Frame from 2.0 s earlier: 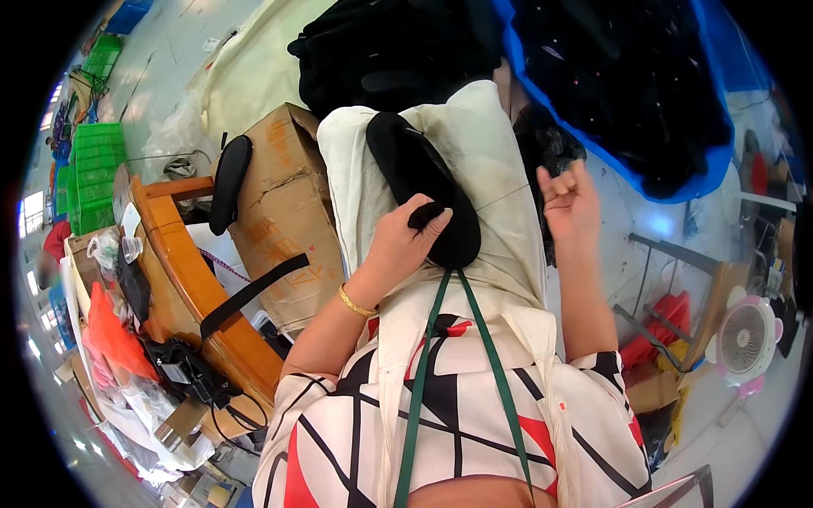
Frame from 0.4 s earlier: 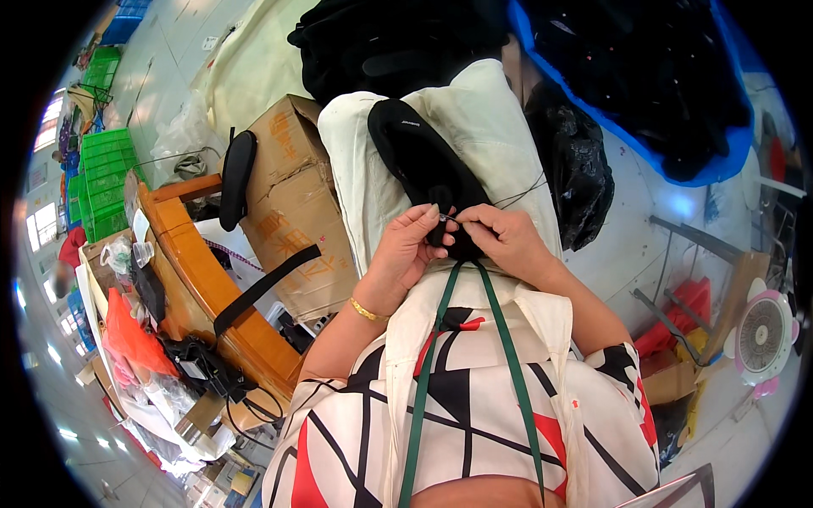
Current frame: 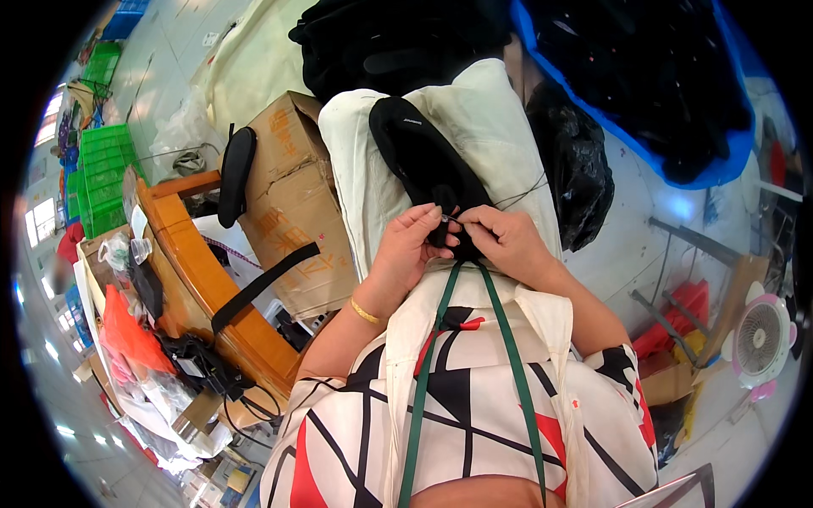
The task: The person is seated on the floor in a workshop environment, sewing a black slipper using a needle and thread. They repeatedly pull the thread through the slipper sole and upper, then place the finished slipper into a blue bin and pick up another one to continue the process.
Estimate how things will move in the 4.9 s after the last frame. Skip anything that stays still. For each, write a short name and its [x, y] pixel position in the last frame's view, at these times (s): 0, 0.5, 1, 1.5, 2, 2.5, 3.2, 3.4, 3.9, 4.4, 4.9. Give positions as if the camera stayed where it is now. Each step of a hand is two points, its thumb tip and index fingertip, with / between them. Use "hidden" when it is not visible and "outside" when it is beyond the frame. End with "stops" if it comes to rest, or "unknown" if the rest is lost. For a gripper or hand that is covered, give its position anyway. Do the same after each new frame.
black slipper: [424, 168] [430, 166] [431, 166] [429, 165] [430, 174] stops
sewing needle with black thread: [451, 220] [472, 224] [478, 223] [468, 214] [440, 212] [438, 223] [688, 174] [725, 196] [446, 225] [447, 231] [443, 231]
left hand: [438, 210]/[450, 210] [456, 224]/[456, 215] [461, 228]/[464, 220] [463, 233]/[465, 226] [436, 225]/[432, 214] [440, 235]/[436, 226] [438, 252]/[440, 239] [435, 240]/[437, 227] [424, 252]/[433, 242] stops
right hand: [470, 228]/[465, 222] [474, 233]/[471, 232] [472, 228]/[470, 227] [489, 228]/[465, 205] [450, 213]/[446, 204] [449, 222]/[449, 220] [701, 166]/[702, 176] [742, 199]/[741, 214] [463, 230]/[456, 224] stops

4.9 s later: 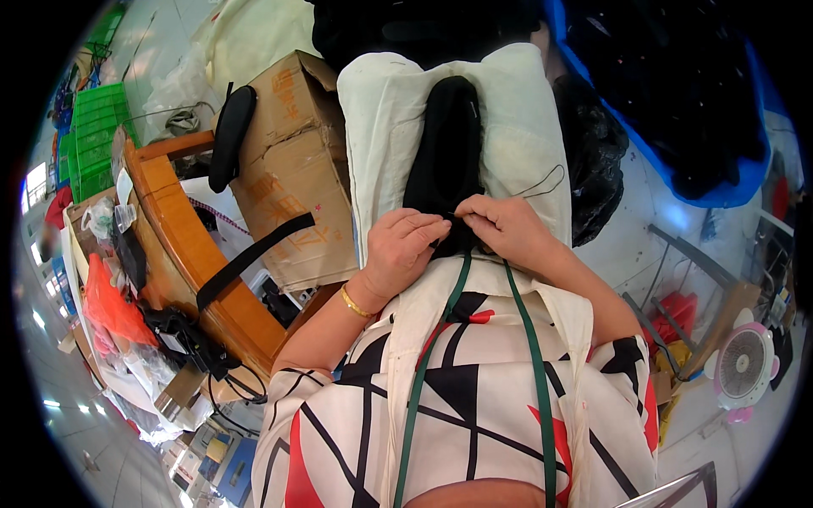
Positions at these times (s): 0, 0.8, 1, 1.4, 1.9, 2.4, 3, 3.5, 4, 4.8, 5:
sewing needle with black thread: [455, 216] [431, 207] [437, 205] [677, 119] [471, 189] [457, 222] [453, 221] [447, 213] [439, 206] [747, 76] [751, 79]
right hand: [471, 220]/[464, 214] [442, 205]/[449, 202] [434, 197]/[445, 195] [690, 88]/[695, 116] [481, 198]/[474, 195] [473, 229]/[468, 224] [462, 230]/[463, 224] [455, 217]/[462, 213] [446, 204]/[454, 206] unknown

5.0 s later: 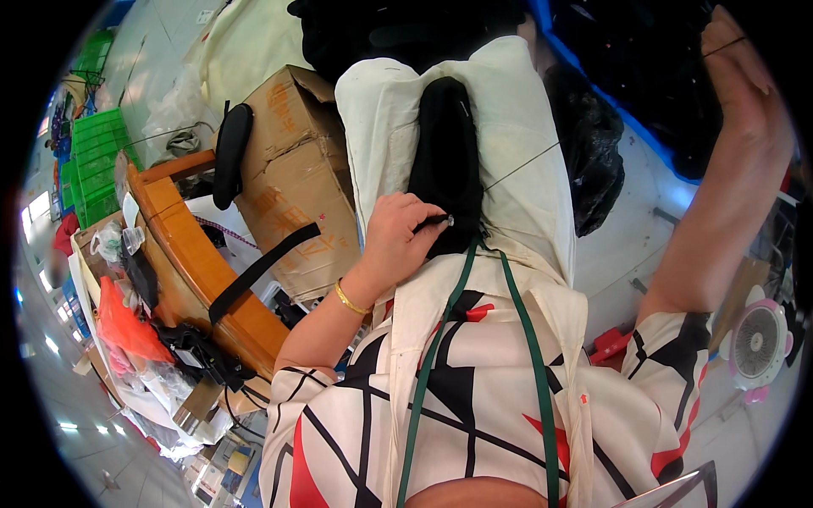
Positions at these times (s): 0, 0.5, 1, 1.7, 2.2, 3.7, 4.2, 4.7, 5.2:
black slipper: [446, 161] [442, 167] [369, 149] [394, 174] [392, 177] [410, 170] [414, 181] [410, 176] [402, 181]
sewing needle with black thread: [730, 43] hidden [726, 88] [444, 111] [388, 122] [415, 151] [526, 200] [416, 141] [384, 146]
left hand: [438, 224]/[440, 215] [431, 236]/[403, 232] [307, 165]/[305, 142] [371, 157]/[358, 153] [369, 157]/[357, 147] [389, 144]/[379, 125] [393, 141]/[372, 141] [379, 128]/[363, 134] [371, 135]/[370, 148]

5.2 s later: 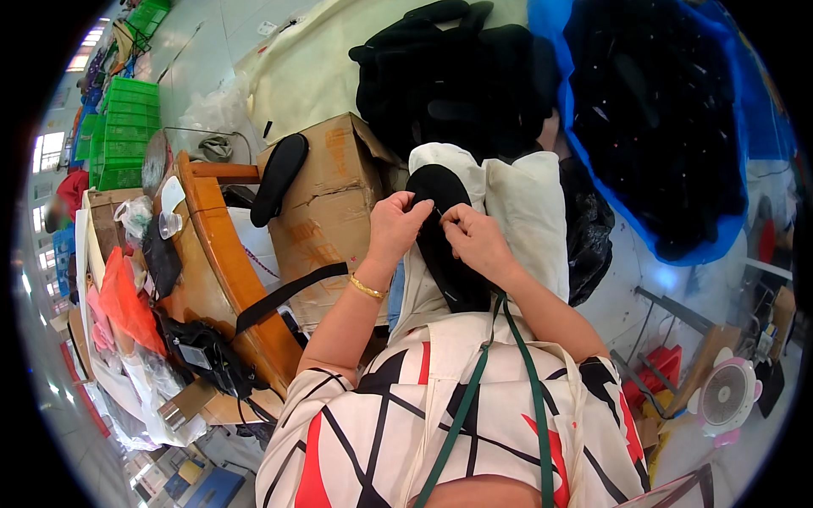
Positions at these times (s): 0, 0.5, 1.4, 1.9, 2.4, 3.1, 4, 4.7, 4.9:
black slipper: [445, 244] [443, 243] [445, 244] [441, 244] [451, 243] [454, 240] [456, 251] [454, 258] [456, 291]
sewing needle with black thread: [440, 213] [439, 210] [439, 211] [440, 207] [442, 192] [533, 182] [460, 176] [508, 221] [506, 256]
left hand: [429, 202]/[423, 212] [428, 200]/[422, 212] [431, 199]/[425, 208] [432, 199]/[430, 209] [437, 200]/[429, 212] [437, 221]/[426, 207] [438, 221]/[437, 192] [474, 213]/[485, 200] [479, 248]/[495, 238]
right hand: [448, 225]/[446, 226] [447, 219]/[449, 219] [450, 216]/[450, 214] [447, 210]/[451, 206] [453, 169]/[450, 176] [540, 188]/[540, 173] [470, 163]/[461, 173] [519, 225]/[511, 246] [511, 259]/[506, 274]

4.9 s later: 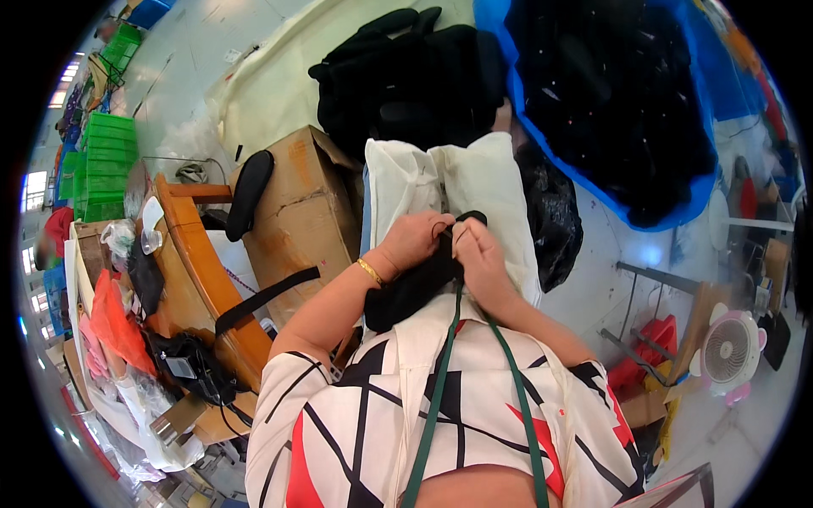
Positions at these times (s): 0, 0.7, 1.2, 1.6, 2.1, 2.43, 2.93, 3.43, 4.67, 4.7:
sewing needle with black thread: [455, 229] [512, 240] [437, 225] [435, 227] [572, 186] [586, 207] [649, 219] [483, 221] [428, 222] [431, 220]
left hand: [436, 232]/[450, 220] [447, 237]/[436, 243] [434, 230]/[429, 238] [429, 229]/[428, 235] [424, 232]/[421, 238] [432, 231]/[430, 229] [439, 231]/[434, 225] [433, 219]/[429, 218] [436, 228]/[437, 232] [437, 229]/[437, 233]
right hand: [460, 230]/[458, 246] [517, 244]/[521, 242] [453, 227]/[452, 223] [445, 229]/[445, 228] [576, 176]/[576, 183] [599, 194]/[596, 198] [659, 213]/[657, 213] [495, 225]/[494, 216] [437, 223]/[440, 223] [443, 215]/[446, 216]

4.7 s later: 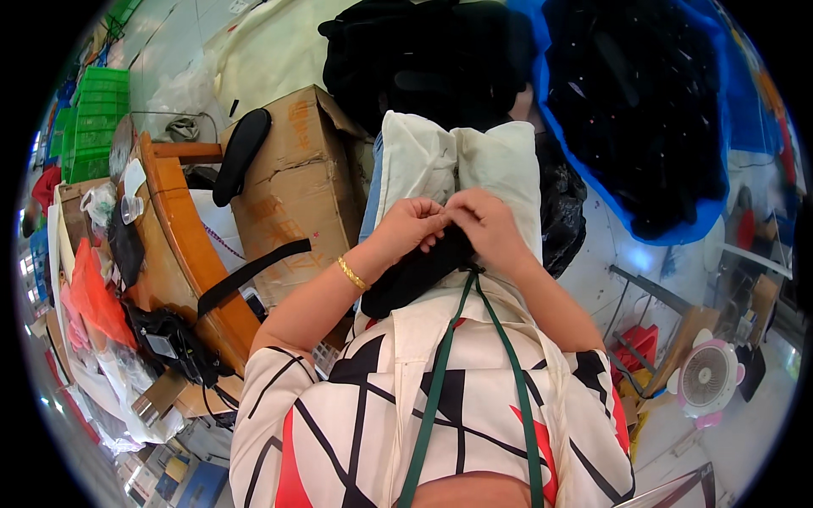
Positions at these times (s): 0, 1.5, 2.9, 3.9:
sewing needle with black thread: [445, 210] [640, 136] hidden hidden
small black thread snips: [470, 266] [470, 266] [459, 224] [457, 215]
right hand: [459, 206]/[461, 207] [658, 150]/[650, 160] [466, 234]/[481, 227] [464, 223]/[471, 219]

